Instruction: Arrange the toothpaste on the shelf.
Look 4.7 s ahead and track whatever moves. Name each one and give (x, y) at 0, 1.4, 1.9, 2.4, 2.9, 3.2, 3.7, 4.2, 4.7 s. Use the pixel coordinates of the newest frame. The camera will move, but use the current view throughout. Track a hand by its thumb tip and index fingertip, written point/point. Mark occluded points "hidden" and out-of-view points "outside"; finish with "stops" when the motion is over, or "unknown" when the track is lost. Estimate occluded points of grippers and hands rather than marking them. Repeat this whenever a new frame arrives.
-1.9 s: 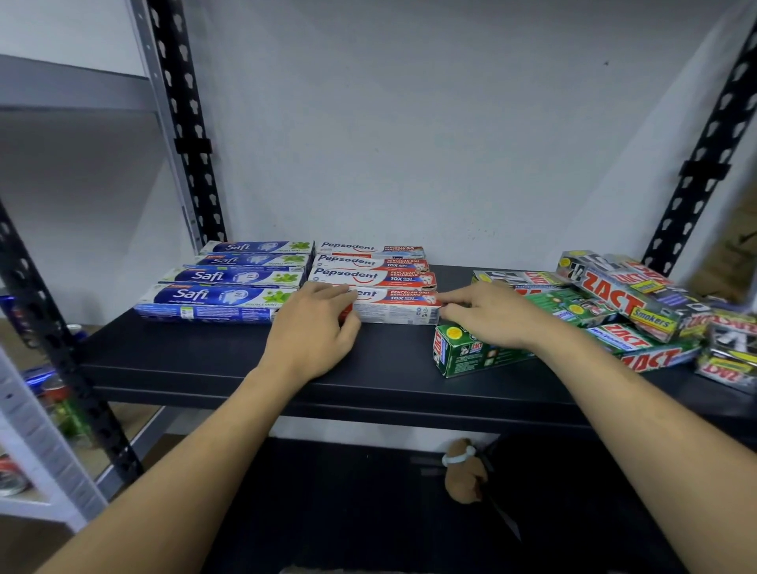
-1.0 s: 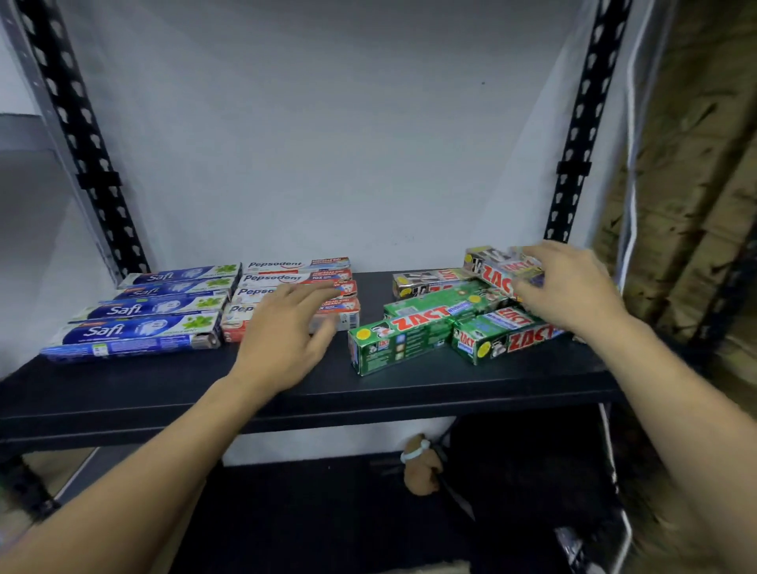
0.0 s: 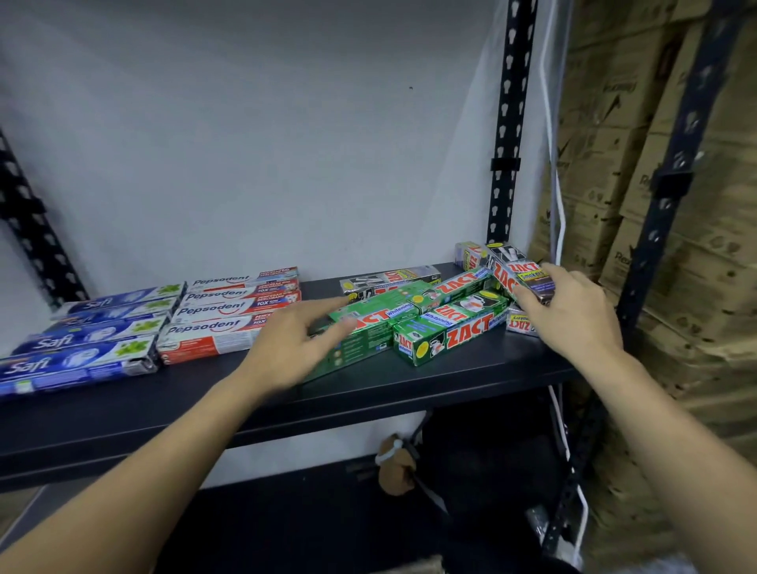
silver Zact Smokers toothpaste box: (390, 281) (373, 286) (339, 254) (357, 250) (357, 269) (357, 282) (343, 280) (334, 271) (331, 271)
silver Zact Smokers toothpaste box: (520, 276) (488, 267) stops
left hand: (353, 320)/(351, 298) (271, 317)/(266, 305) stops
right hand: (518, 284)/(543, 268) (342, 294)/(345, 278) (315, 227)/(314, 210) (355, 211)/(383, 204) (378, 235)/(406, 258) (380, 263)/(407, 272) (341, 279)/(352, 279) (331, 282)/(336, 261) (324, 286)/(335, 260)

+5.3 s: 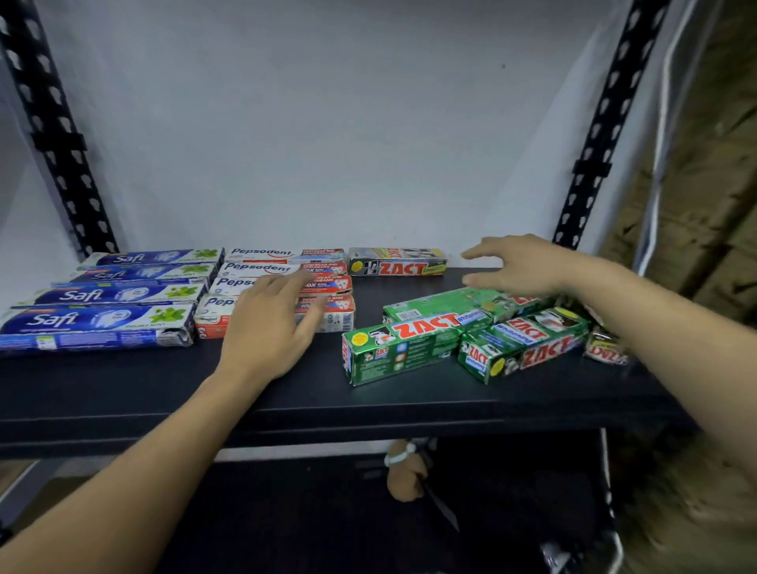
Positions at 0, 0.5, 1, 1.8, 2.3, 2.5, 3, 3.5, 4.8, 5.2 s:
silver Zact Smokers toothpaste box: (596, 292) (608, 299) (605, 296) (486, 249) (525, 253) (520, 273) (509, 290) (460, 274) (401, 277) (401, 276)
left hand: (322, 298)/(310, 279) (417, 332)/(412, 308) (422, 338)/(423, 318) (465, 219)/(463, 160) (511, 254)/(525, 212) (482, 328)/(475, 260) (471, 307)/(461, 258) (360, 285)/(345, 270) (343, 309)/(323, 290) (342, 312)/(322, 292)
right hand: (462, 278)/(460, 251) (597, 300)/(604, 281) (603, 301)/(607, 280) (506, 276)/(509, 227) (555, 226)/(562, 187) (569, 244)/(570, 221) (527, 305)/(522, 255) (485, 280)/(484, 233) (422, 279)/(450, 270) (421, 279)/(447, 269)

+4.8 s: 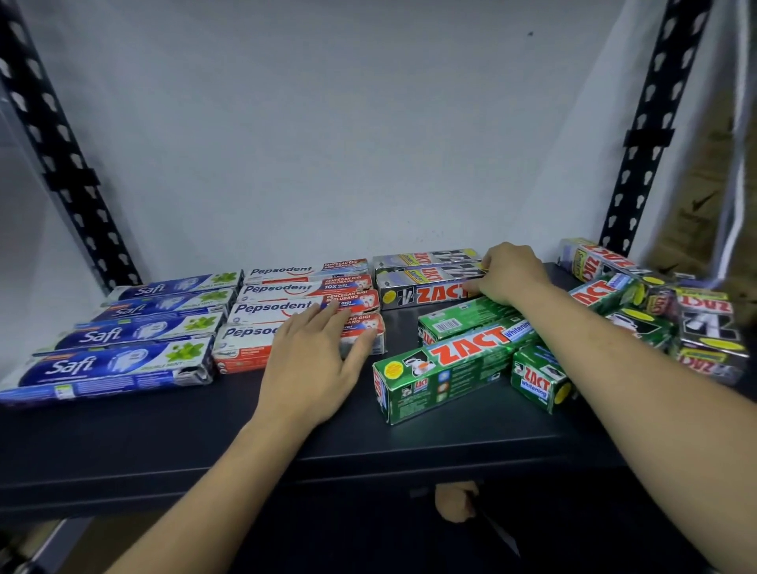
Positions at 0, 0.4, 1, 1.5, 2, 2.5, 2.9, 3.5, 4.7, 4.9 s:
silver Zact Smokers toothpaste box: (707, 331) (707, 331) (707, 331) (707, 331) (707, 331) (707, 331) (707, 331) (707, 331) (742, 330) outside
green Zact Whitening toothpaste box: (454, 368) (454, 368) (454, 368) (454, 368) (454, 368) (454, 368) (454, 368) (464, 362) (480, 373) (479, 371)
green Zact Whitening toothpaste box: (568, 369) (568, 369) (568, 369) (568, 369) (568, 369) (568, 369) (568, 369) (587, 370) (629, 385) (629, 385)
left hand: (370, 332)/(347, 309) (369, 334)/(347, 311) (370, 335)/(347, 310) (369, 335)/(346, 313) (370, 334)/(347, 310) (369, 333)/(347, 312) (358, 321)/(350, 305) (448, 382)/(430, 343) (471, 394)/(471, 360) (471, 393)/(475, 360)
right hand: (457, 286)/(487, 273) (456, 285)/(484, 272) (456, 285)/(486, 271) (455, 287)/(488, 278) (456, 286)/(491, 276) (455, 286)/(490, 277) (518, 279)/(532, 265) (593, 342)/(576, 315) outside outside

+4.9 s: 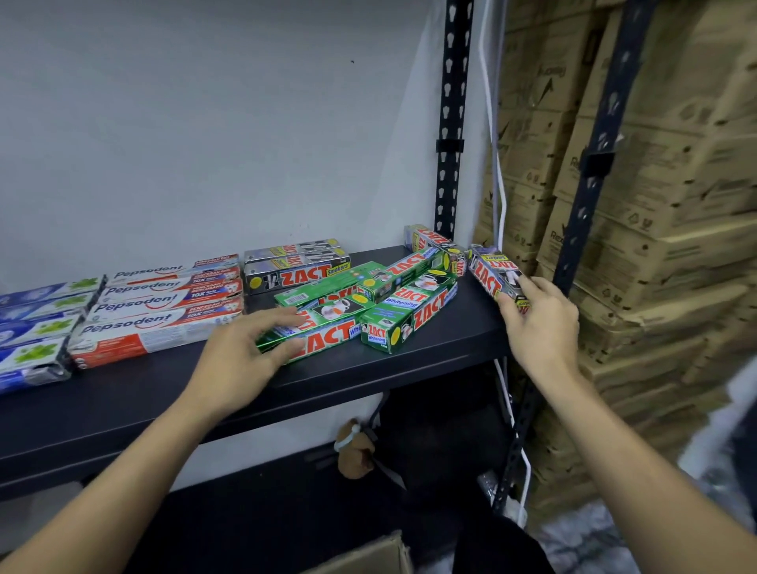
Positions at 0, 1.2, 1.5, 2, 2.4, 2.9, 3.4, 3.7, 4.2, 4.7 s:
silver Zact Smokers toothpaste box: (499, 278) (404, 248) (374, 259) (302, 270) (302, 277) (307, 281) stops
left hand: (302, 343)/(306, 319) (321, 286)/(328, 290) (313, 295)/(310, 282) (206, 313)/(196, 297) (206, 311)/(203, 302) (201, 309)/(197, 304) stops
right hand: (506, 295)/(521, 282) (433, 248)/(431, 228) (408, 251)/(402, 234) (332, 245)/(321, 244) (343, 263)/(322, 255) (342, 261)/(351, 263) (339, 263)/(345, 263) stops

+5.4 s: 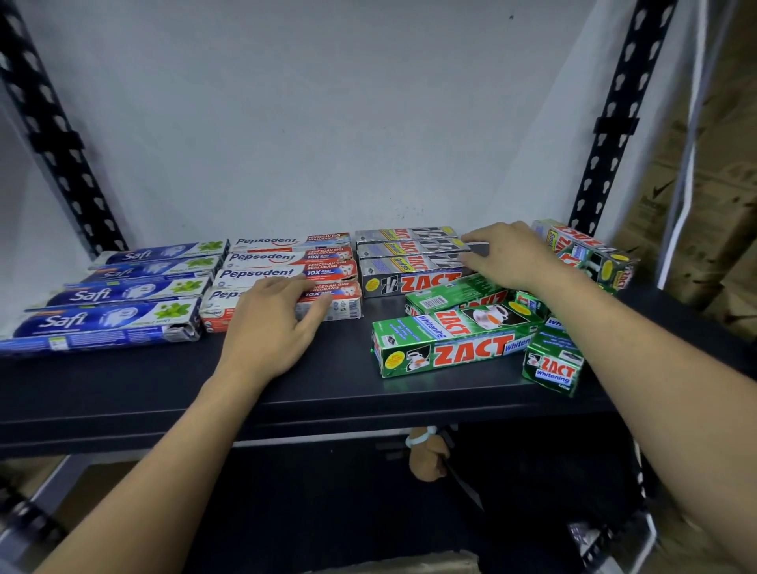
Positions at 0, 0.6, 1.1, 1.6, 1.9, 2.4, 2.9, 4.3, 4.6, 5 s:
silver Zact Smokers toothpaste box: (583, 253) (583, 253) (583, 253) (583, 253) (583, 253) (583, 253) (583, 253) (576, 244) (573, 242) (570, 207)
green Zact Whitening toothpaste box: (455, 340) (455, 340) (455, 340) (455, 340) (460, 343) (532, 343) (564, 332) stops
green Zact Whitening toothpaste box: (556, 356) (556, 356) (556, 356) (556, 356) (607, 347) (704, 337) (722, 338) (703, 350) stops
green Zact Whitening toothpaste box: (459, 296) (459, 296) (459, 296) (459, 296) (459, 296) (459, 296) (471, 291) (452, 326) stops
left hand: (326, 296)/(312, 287) (325, 296)/(312, 285) (327, 297)/(312, 287) (394, 319)/(387, 302) (422, 368)/(415, 333) (522, 374)/(500, 336) (553, 320)/(530, 306) (374, 299)/(362, 274) (375, 299)/(364, 279) (367, 290)/(363, 271)
right hand: (456, 252)/(461, 235) (398, 284)/(396, 267) (400, 275)/(403, 257) (556, 300)/(545, 278) (583, 390)/(578, 328) (673, 377)/(664, 320) (658, 360)/(652, 305) (597, 261)/(603, 240) (599, 257)/(601, 246) (606, 209)/(606, 189)

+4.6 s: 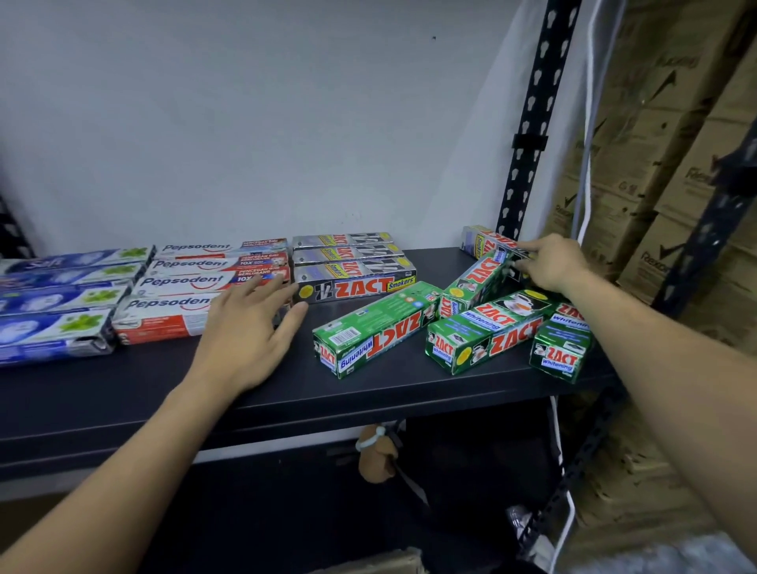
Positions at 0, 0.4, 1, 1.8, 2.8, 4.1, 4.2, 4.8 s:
silver Zact Smokers toothpaste box: (497, 247) (490, 215) (320, 289) (192, 365) (330, 337) (385, 296) (381, 311) (373, 308)
green Zact Whitening toothpaste box: (378, 327) (378, 327) (378, 327) (365, 333) (480, 244) (470, 247) (462, 258) (462, 258)
left hand: (302, 305)/(296, 285) (293, 296)/(292, 277) (280, 297)/(270, 227) (136, 391)/(147, 345) (300, 356)/(297, 323) (372, 313)/(369, 279) (365, 323)/(359, 292) (309, 308)/(309, 292)
right hand: (515, 261)/(518, 251) (516, 217)/(517, 199) (375, 284)/(344, 258) (356, 338)/(326, 317) (467, 262)/(435, 222) (464, 238)/(446, 230) (439, 258)/(430, 254) (442, 284)/(437, 264)

